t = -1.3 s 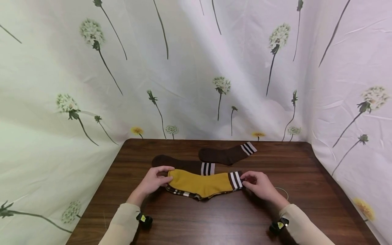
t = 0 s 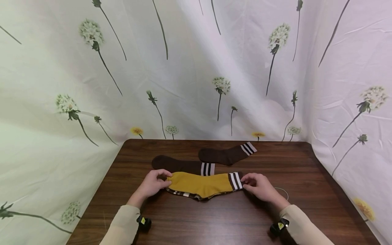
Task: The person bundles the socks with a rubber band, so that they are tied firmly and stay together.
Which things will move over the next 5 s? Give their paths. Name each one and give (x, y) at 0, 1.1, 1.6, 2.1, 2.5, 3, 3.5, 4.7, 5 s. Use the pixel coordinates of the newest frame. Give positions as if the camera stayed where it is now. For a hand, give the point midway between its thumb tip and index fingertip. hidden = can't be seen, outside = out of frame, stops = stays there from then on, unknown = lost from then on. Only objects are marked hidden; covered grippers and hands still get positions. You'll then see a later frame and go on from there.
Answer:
left hand: (164, 180) (158, 173) (151, 166) (148, 164) (150, 164) (152, 163) (152, 164) (150, 160) (151, 160)
right hand: (235, 184) (231, 173) (218, 168) (207, 167) (204, 170) (202, 170) (202, 170) (204, 163) (206, 161)

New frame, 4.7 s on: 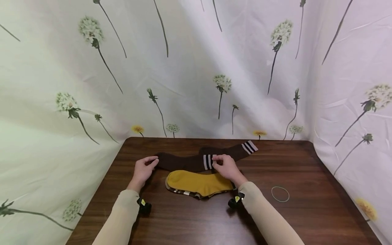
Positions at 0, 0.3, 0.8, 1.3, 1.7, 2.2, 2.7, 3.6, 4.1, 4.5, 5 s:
brown sock with striped cuff: (185, 163) (187, 162) (190, 161) (193, 162) (195, 162) (199, 165) (202, 167) (205, 178) (205, 180) stops
left hand: (150, 158) (152, 158) (154, 156) (157, 158) (159, 158) (160, 159) (163, 162) (166, 169) (166, 172) (167, 174) (168, 176)
right hand: (204, 161) (207, 160) (210, 158) (213, 157) (217, 156) (223, 154) (229, 158) (233, 168) (233, 171) (232, 174) (233, 176)

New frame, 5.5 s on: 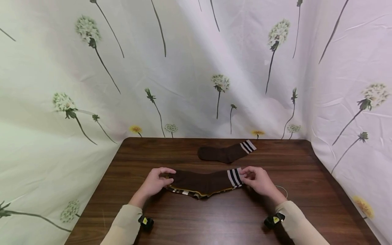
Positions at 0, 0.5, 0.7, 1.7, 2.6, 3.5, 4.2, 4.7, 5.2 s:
left hand: (167, 176) (167, 175) (167, 175) (166, 173) (182, 160) (195, 156) (196, 155) (193, 155) (191, 155)
right hand: (233, 177) (233, 178) (233, 178) (233, 178) (238, 162) (243, 150) stops

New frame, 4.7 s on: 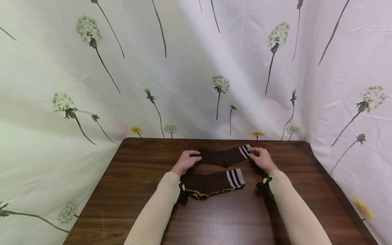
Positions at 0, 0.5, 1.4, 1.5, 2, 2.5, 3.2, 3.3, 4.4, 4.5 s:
brown sock with striped cuff: (224, 158) (222, 160) (218, 161) (217, 161) (212, 163) (207, 168) (203, 176) (203, 177) (202, 184) (202, 184)
left hand: (193, 155) (191, 155) (184, 153) (183, 153) (176, 154) (169, 159) (165, 166) (164, 168) (163, 172) (162, 172)
right hand: (240, 152) (241, 153) (238, 149) (238, 149) (235, 150) (231, 155) (230, 165) (230, 166) (229, 173) (229, 173)

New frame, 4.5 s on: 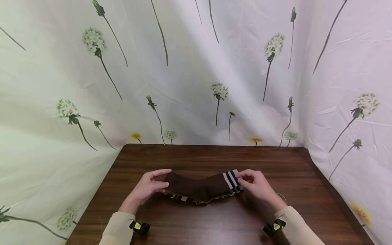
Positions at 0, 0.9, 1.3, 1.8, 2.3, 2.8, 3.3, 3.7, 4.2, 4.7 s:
brown sock with striped cuff: (202, 188) (203, 188) (204, 187) (202, 188) (207, 190) (207, 190) (207, 190) (207, 190) (211, 192) (210, 192)
left hand: (162, 177) (165, 178) (166, 180) (166, 182) (169, 169) (200, 172) (217, 180) (219, 181) stops
right hand: (229, 178) (230, 181) (231, 183) (231, 183) (232, 181) (242, 181) (258, 185) (264, 188) stops

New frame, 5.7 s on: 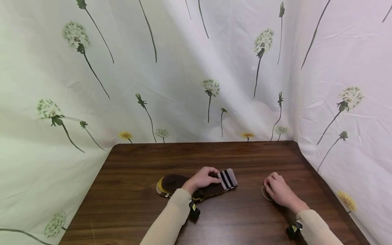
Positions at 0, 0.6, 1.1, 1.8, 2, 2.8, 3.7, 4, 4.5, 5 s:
light green rubber band: (268, 193) (267, 192) (259, 186) (244, 179) (243, 179) (243, 175) (240, 172) (234, 172) (226, 170) (220, 172)
right hand: (257, 185) (256, 183) (247, 175) (234, 172) (236, 174) (235, 170) (230, 170) (224, 170) (217, 168) (211, 171)

